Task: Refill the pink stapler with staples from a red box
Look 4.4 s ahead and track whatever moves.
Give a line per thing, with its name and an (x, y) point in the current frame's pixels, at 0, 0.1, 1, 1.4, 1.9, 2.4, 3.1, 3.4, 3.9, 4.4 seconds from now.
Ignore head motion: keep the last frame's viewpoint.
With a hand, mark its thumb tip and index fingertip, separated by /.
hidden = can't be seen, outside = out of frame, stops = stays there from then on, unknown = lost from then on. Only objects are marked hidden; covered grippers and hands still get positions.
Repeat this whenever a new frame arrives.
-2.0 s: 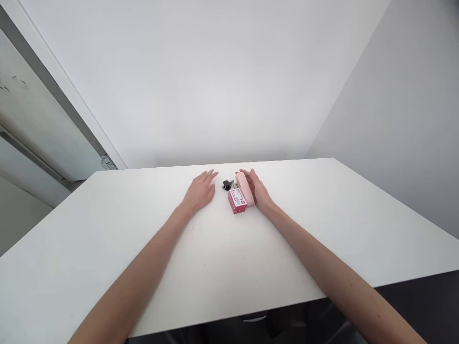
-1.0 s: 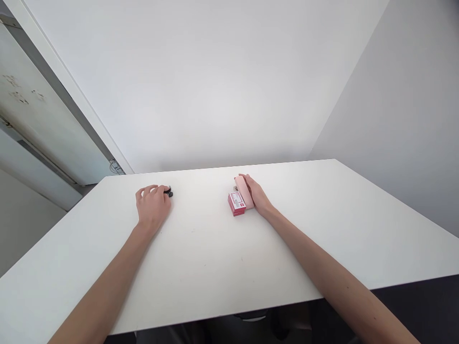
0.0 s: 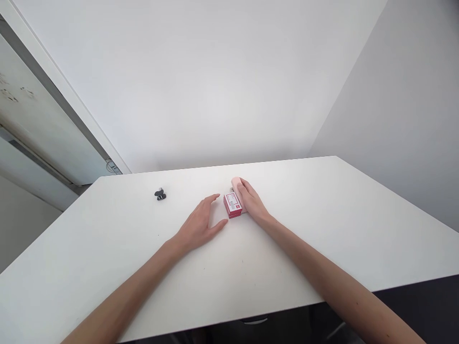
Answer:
pink stapler: (238, 193) (234, 195) (231, 198) (231, 198) (231, 198) (231, 198) (232, 198) (231, 198) (231, 199) (226, 197)
red staple box: (232, 202) (232, 202) (206, 196) (197, 191) (200, 189) (204, 188) (201, 189) (195, 192) (191, 198) hidden
red staple box: (233, 210) (233, 210) (205, 203) (195, 198) (191, 196) (155, 212) stops
red staple box: (234, 215) (234, 215) (205, 207) (193, 203) (185, 201) (186, 200) (173, 202) (165, 205) (160, 210) (141, 220)
left hand: (225, 220)/(220, 196) (226, 222)/(219, 195) (212, 208)/(200, 187) (203, 203)/(187, 182) (197, 201)/(181, 182) (193, 203)/(182, 186) (205, 206)/(207, 189) (197, 203)/(200, 194) (196, 202)/(198, 196) (177, 204)/(183, 192)
right hand: (239, 182)/(234, 179) (234, 186)/(230, 182) (228, 191)/(231, 180) (228, 191)/(232, 180) (229, 192)/(231, 182) (230, 192)/(232, 182) (229, 192)/(231, 181) (229, 192)/(231, 182) (229, 192)/(228, 185) (223, 200)/(222, 195)

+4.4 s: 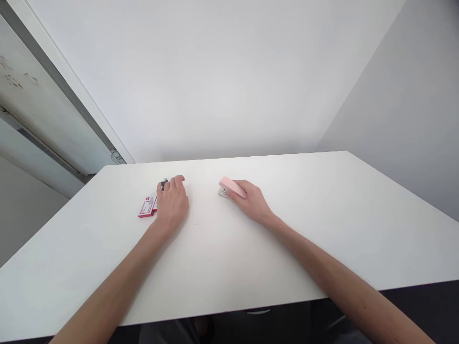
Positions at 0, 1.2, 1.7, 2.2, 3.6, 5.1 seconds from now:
pink stapler: (232, 188) (228, 196) (228, 197) (228, 200) (226, 201) (236, 179)
left hand: (181, 194)/(187, 182) (220, 202)/(218, 203) (224, 207)/(219, 205) (226, 212)/(220, 203) (214, 192)/(209, 196) (220, 194)/(218, 190)
right hand: (229, 191)/(227, 186) (225, 198)/(225, 199) (227, 196)/(222, 193) (229, 196)/(220, 193) (229, 193)/(221, 190) (222, 202)/(216, 192)

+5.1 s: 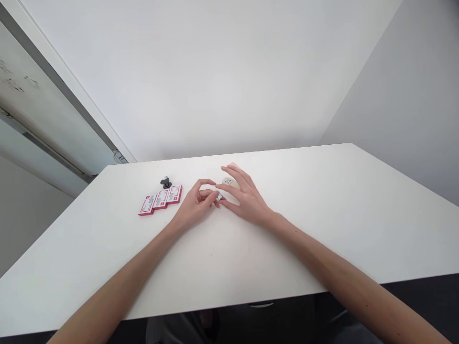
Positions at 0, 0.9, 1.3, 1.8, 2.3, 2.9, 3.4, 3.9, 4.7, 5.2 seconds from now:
red staple box: (174, 194) (199, 188) (198, 190) (207, 193) (213, 191) (224, 192) (220, 204) (212, 189) (210, 186) (209, 185)
left hand: (219, 191)/(217, 186) (206, 194)/(203, 176) (205, 189)/(199, 176) (216, 196)/(207, 178) (218, 198)/(210, 183) (222, 206)/(214, 189) (218, 196)/(228, 204) (212, 189)/(219, 184) (209, 185)/(211, 179) (208, 183)/(211, 178)
right hand: (222, 199)/(215, 189) (221, 200)/(220, 197) (219, 205)/(220, 202) (220, 204)/(218, 197) (224, 194)/(223, 189) (227, 186)/(229, 184) (224, 195)/(222, 192) (223, 196)/(221, 192) (220, 197)/(224, 193) (230, 182)/(227, 189)

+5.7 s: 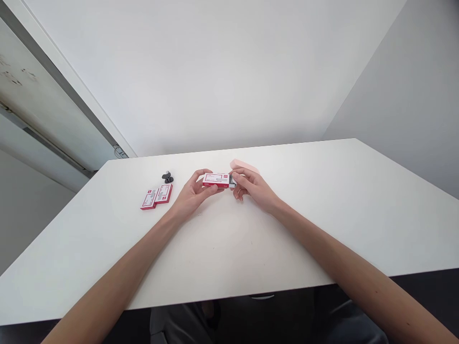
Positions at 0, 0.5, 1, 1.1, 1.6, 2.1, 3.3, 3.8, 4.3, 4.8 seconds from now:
red staple box: (217, 180) (222, 187) (223, 190) (222, 189) (220, 188) (221, 188) (219, 193) (216, 194) (216, 195) (219, 197)
left hand: (217, 187)/(215, 174) (225, 197)/(217, 186) (228, 200)/(225, 187) (227, 199)/(225, 186) (226, 196)/(224, 182) (227, 198)/(225, 182) (231, 204)/(220, 196) (228, 200)/(217, 198) (229, 202)/(218, 197) (231, 206)/(219, 198)
right hand: (233, 174)/(229, 180) (234, 176)/(230, 179) (232, 183)/(223, 184) (230, 185)/(222, 184) (232, 180)/(226, 181) (234, 179)/(234, 179) (233, 184)/(234, 187) (233, 187)/(230, 189) (232, 186)/(229, 189) (229, 189)/(227, 191)

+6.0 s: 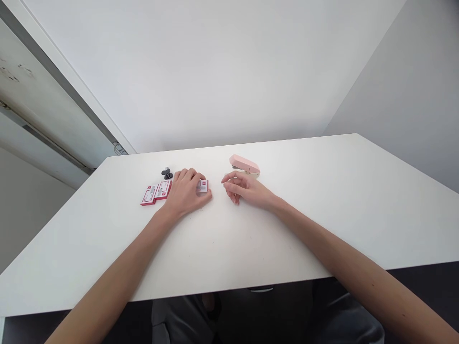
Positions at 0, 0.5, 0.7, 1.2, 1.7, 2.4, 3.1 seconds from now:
pink stapler: (244, 166) (244, 166) (241, 167) (238, 167) (212, 185) (193, 180) (177, 175)
red staple box: (201, 186) hidden hidden hidden (175, 185) (166, 186) (165, 187)
left hand: (209, 189)/(206, 184) (193, 188)/(200, 179) (188, 183)/(197, 176) (196, 181)/(204, 174) (219, 190)/(220, 177) (193, 180)/(205, 163) (221, 192)/(224, 177)
right hand: (224, 184)/(223, 185) (243, 165)/(244, 168) (250, 164)/(249, 162) (246, 170)/(242, 158) (222, 196)/(213, 174) (233, 188)/(223, 182) (251, 191)/(249, 192)

